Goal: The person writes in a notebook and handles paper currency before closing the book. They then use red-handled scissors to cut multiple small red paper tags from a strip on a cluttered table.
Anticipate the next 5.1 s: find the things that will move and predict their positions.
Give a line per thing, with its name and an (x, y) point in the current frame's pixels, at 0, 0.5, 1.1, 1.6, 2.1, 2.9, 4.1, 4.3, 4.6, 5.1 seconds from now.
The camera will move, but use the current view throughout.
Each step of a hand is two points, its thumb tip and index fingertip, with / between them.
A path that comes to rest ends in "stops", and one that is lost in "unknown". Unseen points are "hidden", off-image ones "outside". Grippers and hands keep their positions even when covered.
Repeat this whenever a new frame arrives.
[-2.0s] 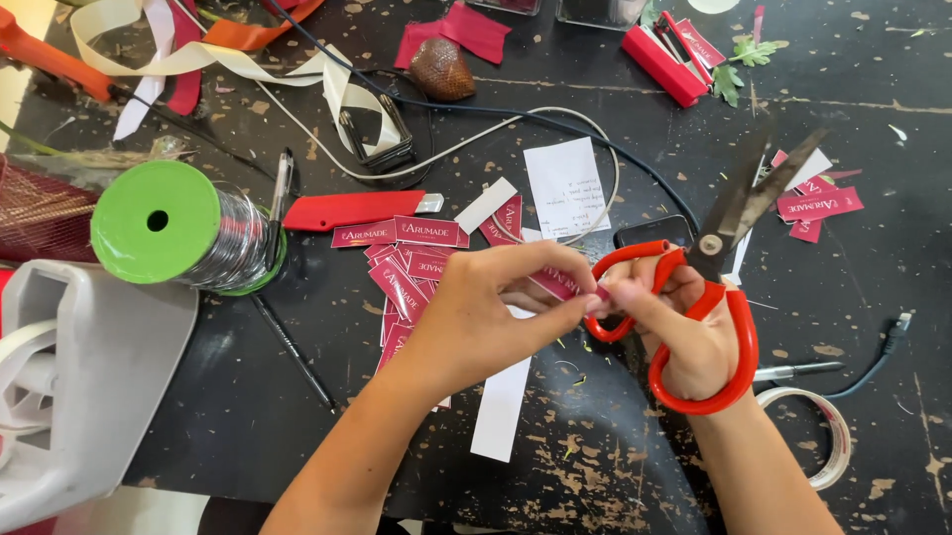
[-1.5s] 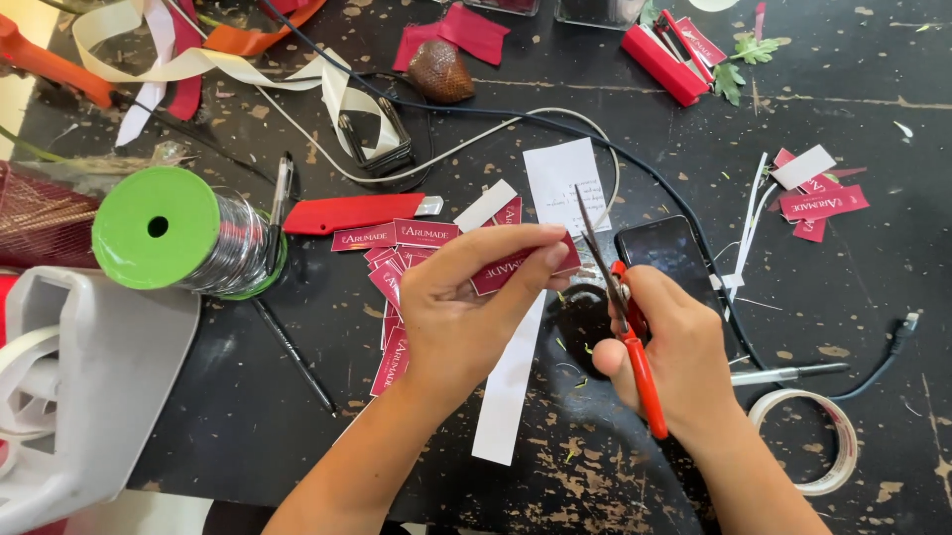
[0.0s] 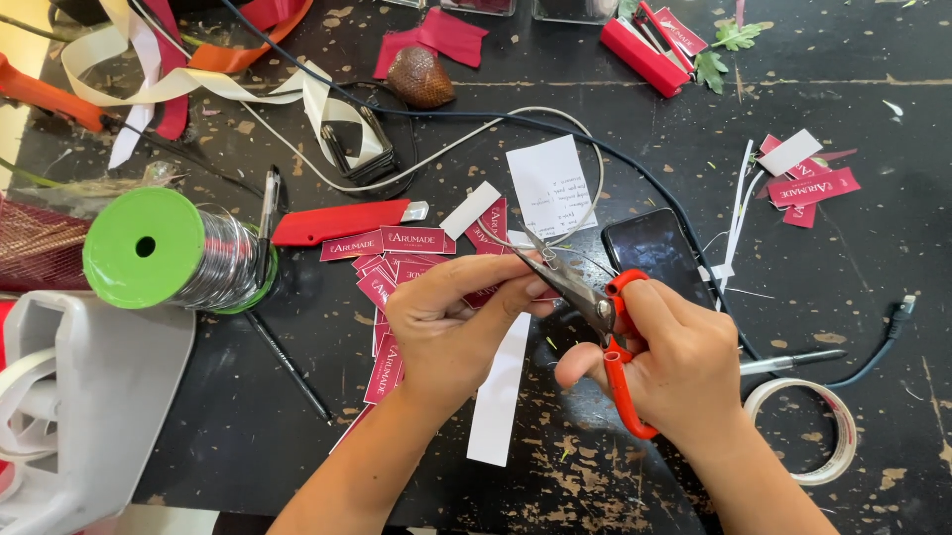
red-handled scissors: (605, 315) (605, 315) (706, 265) (687, 258) (676, 250) (599, 305) stops
small red paper tag: (513, 285) (514, 286) (539, 293) (548, 273) (541, 270) (499, 222) (515, 231) stops
left hand: (539, 288)/(530, 263) (538, 286)/(531, 267) (588, 300)/(535, 207) (566, 281)/(513, 202) (554, 269)/(538, 263) (536, 274)/(495, 219) (545, 279)/(512, 226) stops
right hand: (556, 373)/(649, 344) (548, 368)/(655, 346) (608, 296)/(653, 326) (590, 305)/(643, 329) (642, 270)/(596, 293) (561, 364)/(618, 323) (562, 370)/(621, 313) (563, 371)/(621, 312) (562, 369)/(621, 311) (559, 360)/(645, 335)

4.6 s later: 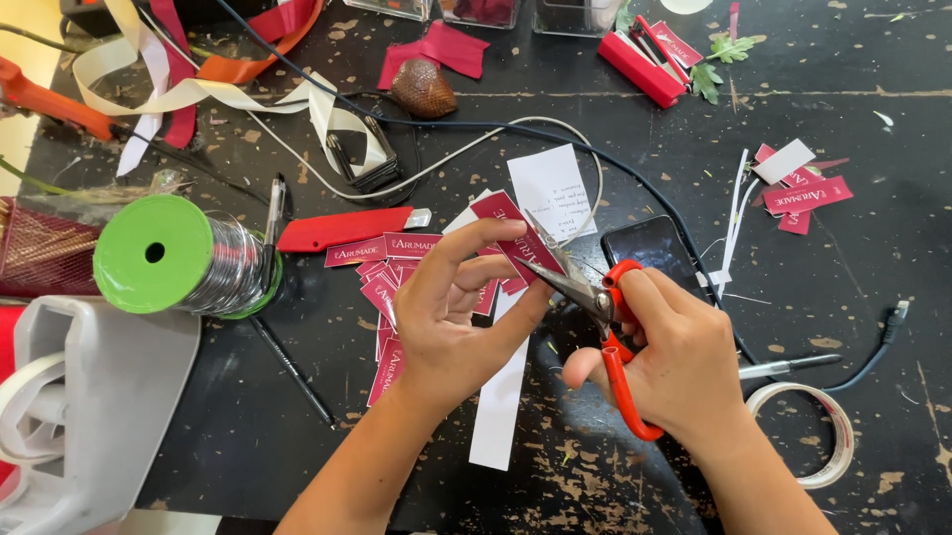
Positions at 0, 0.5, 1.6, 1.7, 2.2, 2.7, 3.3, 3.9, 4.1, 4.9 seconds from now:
red-handled scissors: (605, 309) (606, 310) (604, 307) (604, 307) (602, 307) (634, 301) (612, 303) (607, 298) (606, 298) (614, 297)
small red paper tag: (516, 236) (513, 239) (510, 237) (509, 239) (513, 235) (520, 230) (553, 250) (547, 247) (546, 246) (536, 247)
left hand: (547, 284)/(514, 232) (544, 283)/(511, 234) (548, 286)/(508, 234) (548, 287)/(497, 238) (547, 283)/(501, 227) (557, 278)/(500, 203) (579, 300)/(537, 227) (577, 293)/(533, 227) (575, 290)/(535, 226) (558, 300)/(528, 228)
right hand: (564, 372)/(620, 316) (560, 363)/(645, 339) (555, 353)/(653, 346) (555, 352)/(653, 344) (546, 340)/(654, 343) (617, 346)/(637, 333) (563, 352)/(634, 325) (557, 334)/(642, 331) (567, 329)/(650, 337) (576, 326)/(641, 337)

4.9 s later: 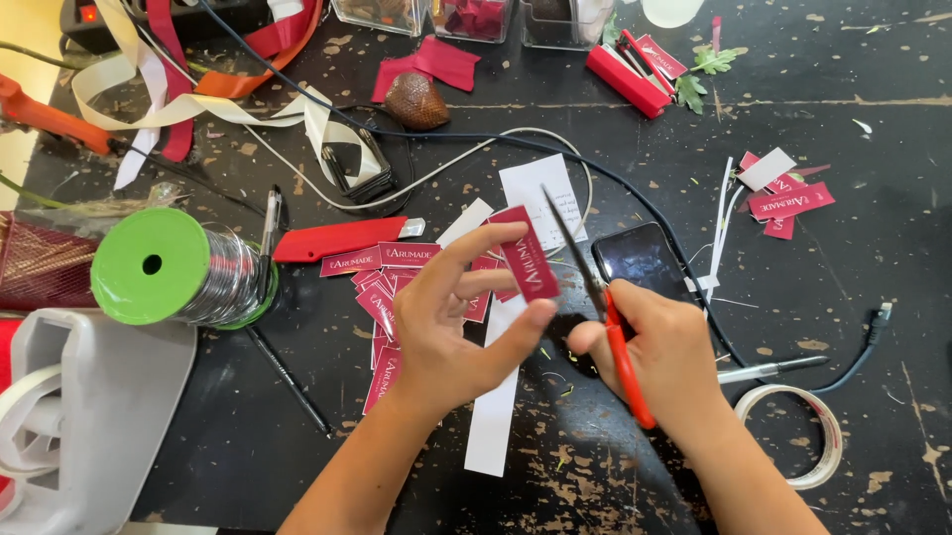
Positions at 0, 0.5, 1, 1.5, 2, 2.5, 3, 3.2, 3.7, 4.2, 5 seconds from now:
red-handled scissors: (602, 302) (592, 318) (593, 321) (594, 324) (594, 322) (593, 321) (594, 320) (593, 320) (591, 321) (590, 320) (587, 327)
small red paper tag: (524, 254) (471, 238) (493, 283) (497, 292) (499, 293) (499, 290) (511, 282) (510, 283) (513, 283) (517, 288) (512, 291)
left hand: (545, 304)/(516, 235) (475, 238)/(501, 243) (516, 281)/(522, 279) (526, 295)/(530, 288) (527, 292)/(533, 289) (528, 292)/(531, 286) (508, 284)/(529, 274) (510, 285)/(528, 274) (512, 282)/(529, 277) (510, 281)/(524, 289) (502, 280)/(523, 282)
right hand: (566, 331)/(630, 341) (573, 367)/(620, 338) (548, 401)/(618, 333) (547, 405)/(625, 332) (544, 406)/(625, 326) (547, 405)/(627, 330) (550, 391)/(620, 324) (548, 391)/(618, 322) (549, 384)/(625, 335) (544, 379)/(639, 346) (541, 414)/(611, 336)

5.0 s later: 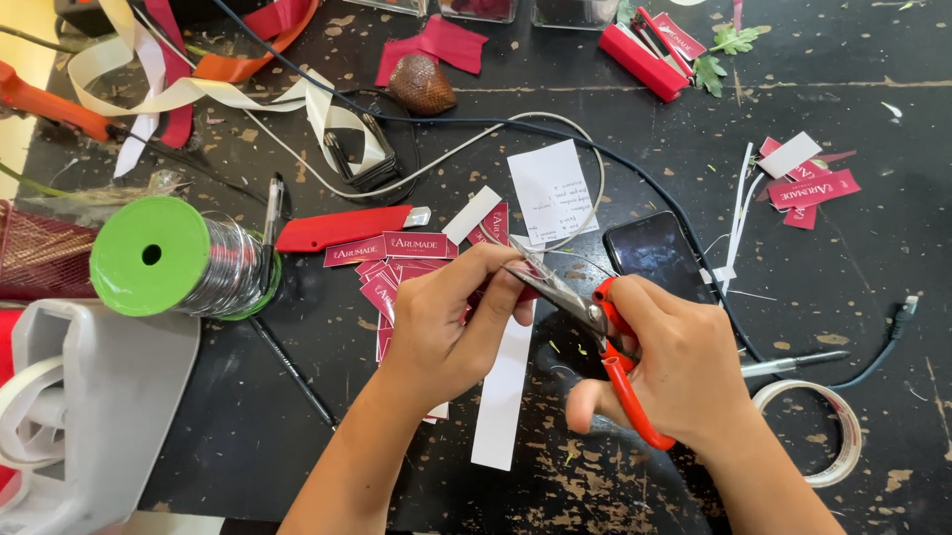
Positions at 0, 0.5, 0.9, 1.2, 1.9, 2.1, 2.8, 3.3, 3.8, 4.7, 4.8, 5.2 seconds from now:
red-handled scissors: (598, 322) (601, 318) (605, 317) (666, 282) (675, 254) (651, 286) (597, 316) stops
small red paper tag: (521, 285) (539, 299) (543, 300) (544, 296) (555, 248) (512, 228) (511, 240) (511, 242) (510, 242) (508, 243) stops
left hand: (511, 274)/(532, 276) (528, 290)/(542, 299) (534, 292)/(548, 296) (564, 306)/(560, 292) (573, 288)/(567, 266) (541, 266)/(522, 238) (530, 282)/(514, 253) (532, 286)/(516, 256) (531, 287)/(516, 260) stops
right hand: (550, 412)/(623, 332) (559, 394)/(632, 335) (568, 385)/(640, 338) (592, 293)/(631, 315) (592, 290)/(624, 320) (623, 323)/(623, 307) (558, 382)/(618, 334) (558, 388)/(622, 338) (560, 392)/(628, 344) (559, 384)/(635, 347) (562, 382)/(637, 349) (549, 371)/(649, 350)

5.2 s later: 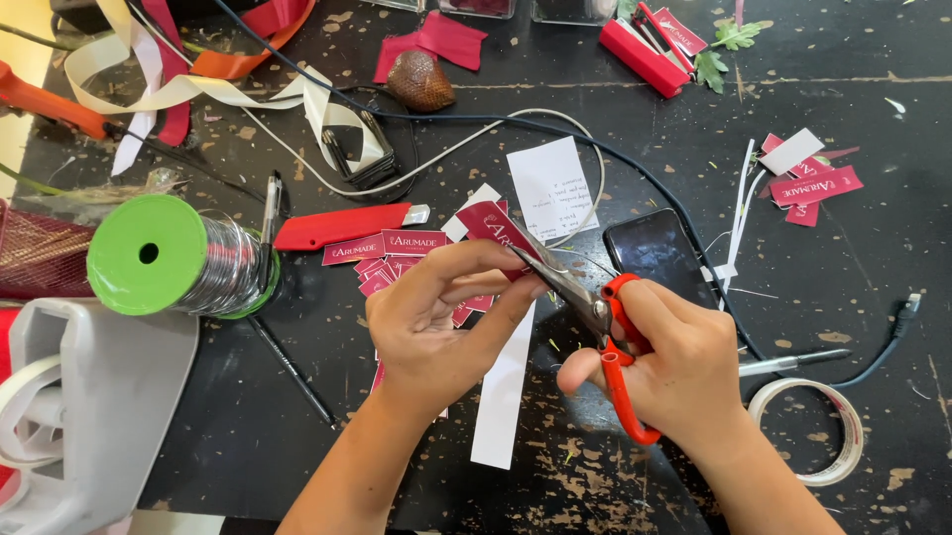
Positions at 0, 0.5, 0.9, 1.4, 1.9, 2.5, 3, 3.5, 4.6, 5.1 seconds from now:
red-handled scissors: (601, 317) (588, 321) (594, 327) (602, 315) (599, 321) (590, 331) (591, 328) (590, 325) (590, 320) (652, 254)
small red paper tag: (501, 242) (495, 238) (509, 243) (524, 257) (522, 256) (517, 268) (526, 273) (525, 273) (528, 265) (544, 260)
left hand: (536, 286)/(509, 261) (513, 258)/(493, 232) (524, 267)/(505, 236) (536, 280)/(513, 250) (513, 268)/(506, 242) (523, 267)/(507, 243) (528, 271)/(515, 250) (528, 274)/(508, 241) (529, 271)/(506, 233) (530, 253)/(527, 211)
right hand: (549, 370)/(649, 349) (595, 374)/(617, 354) (587, 376)/(624, 348) (553, 364)/(633, 339) (582, 369)/(640, 347) (589, 381)/(611, 354) (579, 372)/(625, 352) (578, 371)/(625, 356) (551, 339)/(624, 358) (575, 295)/(625, 323)

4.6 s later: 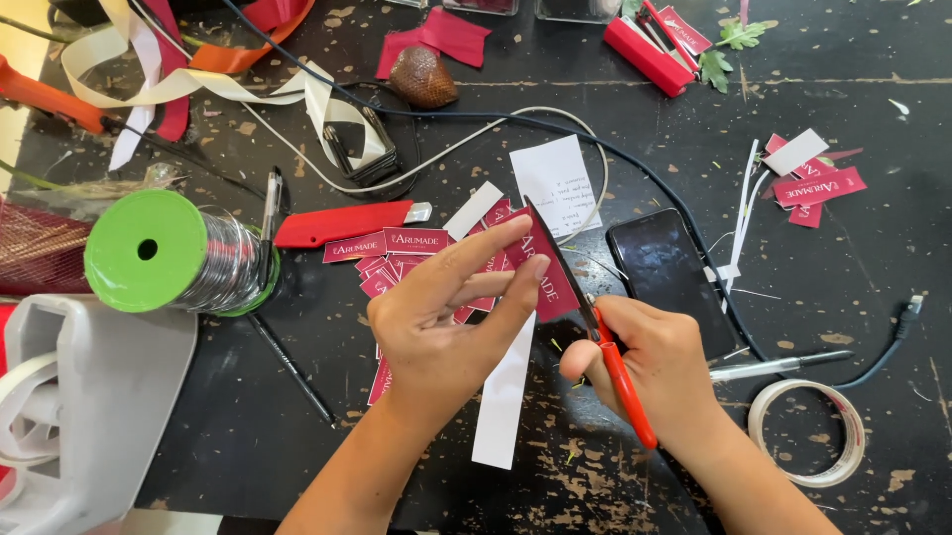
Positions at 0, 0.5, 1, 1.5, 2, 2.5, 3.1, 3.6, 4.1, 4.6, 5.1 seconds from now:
red-handled scissors: (593, 320) (657, 254) (642, 279) (898, 191) (790, 209) (722, 222) (691, 230) (693, 228) (677, 274) (615, 310) (617, 311)
small red paper tag: (537, 265) (552, 260) (552, 287) (820, 194) (823, 203) (828, 217) stops
small red paper tag: hidden hidden hidden hidden (496, 254) (497, 247) (544, 266) (576, 279) (511, 246) (514, 266) (522, 281)
red paper tag with white back: (473, 210) (473, 210) (473, 210) (473, 210) (472, 199) (452, 188) stops
left hand: (535, 270)/(512, 232) (534, 252)/(533, 210) (549, 246)/(533, 199) (522, 265)/(508, 253) (509, 274)/(509, 259) (478, 208)/(478, 211) (627, 339)/(633, 238) (569, 275)/(588, 251) (539, 250)/(538, 240) (548, 270)/(546, 259) (550, 286)/(554, 272)
right hand: (555, 339)/(628, 358) (579, 295)/(629, 323) (582, 306)/(622, 327) (825, 220)/(847, 245) (742, 190)/(780, 240) (663, 225)/(675, 264) (625, 270)/(638, 289) (601, 287)/(640, 289) (678, 359)/(645, 289) (570, 406)/(635, 330) (577, 391)/(661, 331)

